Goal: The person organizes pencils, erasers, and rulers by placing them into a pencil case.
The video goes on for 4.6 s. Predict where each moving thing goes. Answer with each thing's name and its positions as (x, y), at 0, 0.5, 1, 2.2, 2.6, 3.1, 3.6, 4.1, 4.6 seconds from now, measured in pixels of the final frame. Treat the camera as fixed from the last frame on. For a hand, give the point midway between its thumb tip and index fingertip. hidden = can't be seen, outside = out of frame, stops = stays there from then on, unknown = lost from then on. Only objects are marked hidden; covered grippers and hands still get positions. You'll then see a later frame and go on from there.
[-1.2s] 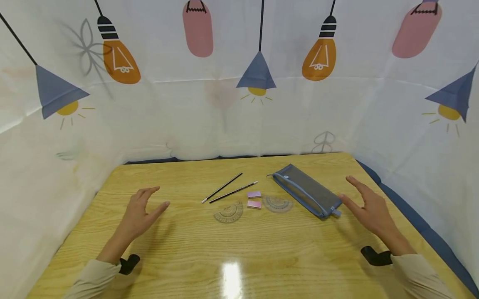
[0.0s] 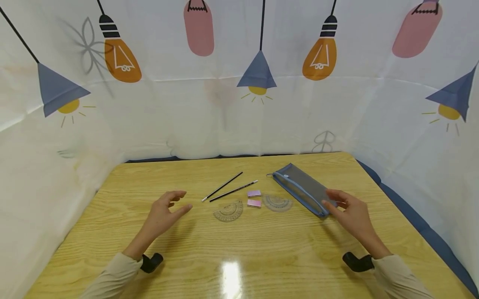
left hand: (187, 202) (196, 205) (206, 208) (215, 215) (218, 217) (218, 217) (222, 217) (226, 217) (229, 217)
right hand: (328, 200) (325, 203) (323, 206) (323, 209) (324, 208) (326, 203) (327, 201) (326, 199) (326, 196)

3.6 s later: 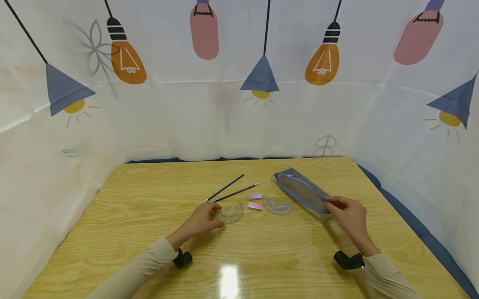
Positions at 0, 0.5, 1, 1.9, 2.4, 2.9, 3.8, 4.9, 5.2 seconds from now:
clear plastic protractor: (230, 213) (231, 213) (232, 212) (234, 212) (233, 212) (232, 211) (238, 207) (251, 202) (254, 199)
left hand: (223, 219) (227, 219) (230, 220) (233, 219) (231, 222) (228, 219) (237, 210) (250, 207) (255, 203)
right hand: (328, 205) (327, 203) (327, 200) (325, 198) (323, 198) (326, 197) stops

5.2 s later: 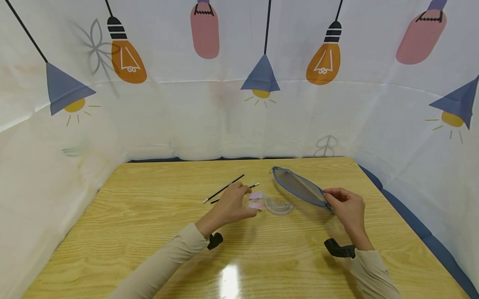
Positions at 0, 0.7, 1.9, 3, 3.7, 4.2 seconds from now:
clear plastic protractor: (254, 199) (264, 193) (276, 189) (284, 186) (289, 185) (292, 187)
left hand: (255, 203) (263, 195) (277, 193) (286, 190) (292, 191) (296, 192)

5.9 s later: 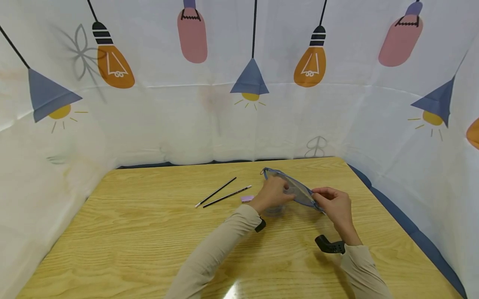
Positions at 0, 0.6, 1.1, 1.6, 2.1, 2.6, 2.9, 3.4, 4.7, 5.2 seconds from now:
left hand: (294, 198) (295, 199) (296, 198) (296, 197) (297, 196) (295, 197) (289, 198) (283, 197) (264, 200) (257, 202)

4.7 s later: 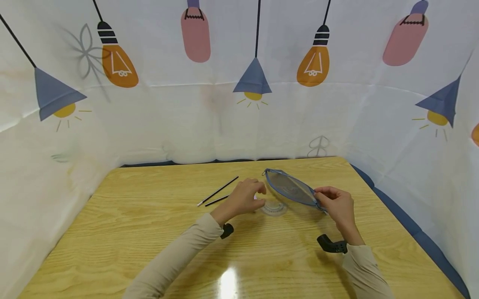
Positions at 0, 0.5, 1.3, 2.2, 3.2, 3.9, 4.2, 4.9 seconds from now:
left hand: (266, 199) (259, 201) (251, 205) (248, 209) (247, 212) (247, 211) stops

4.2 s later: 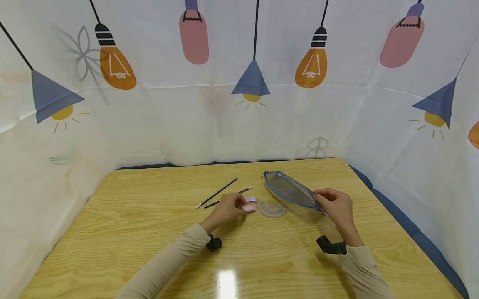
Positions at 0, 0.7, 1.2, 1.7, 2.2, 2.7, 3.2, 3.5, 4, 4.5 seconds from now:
pink eraser: (249, 208) (251, 205) (252, 203) (255, 200) (257, 198) (260, 196) (262, 194) (265, 192) (272, 191) (278, 191)
left hand: (246, 212) (248, 210) (249, 208) (252, 206) (254, 204) (256, 203) (259, 200) (262, 198) (270, 196) (276, 196)

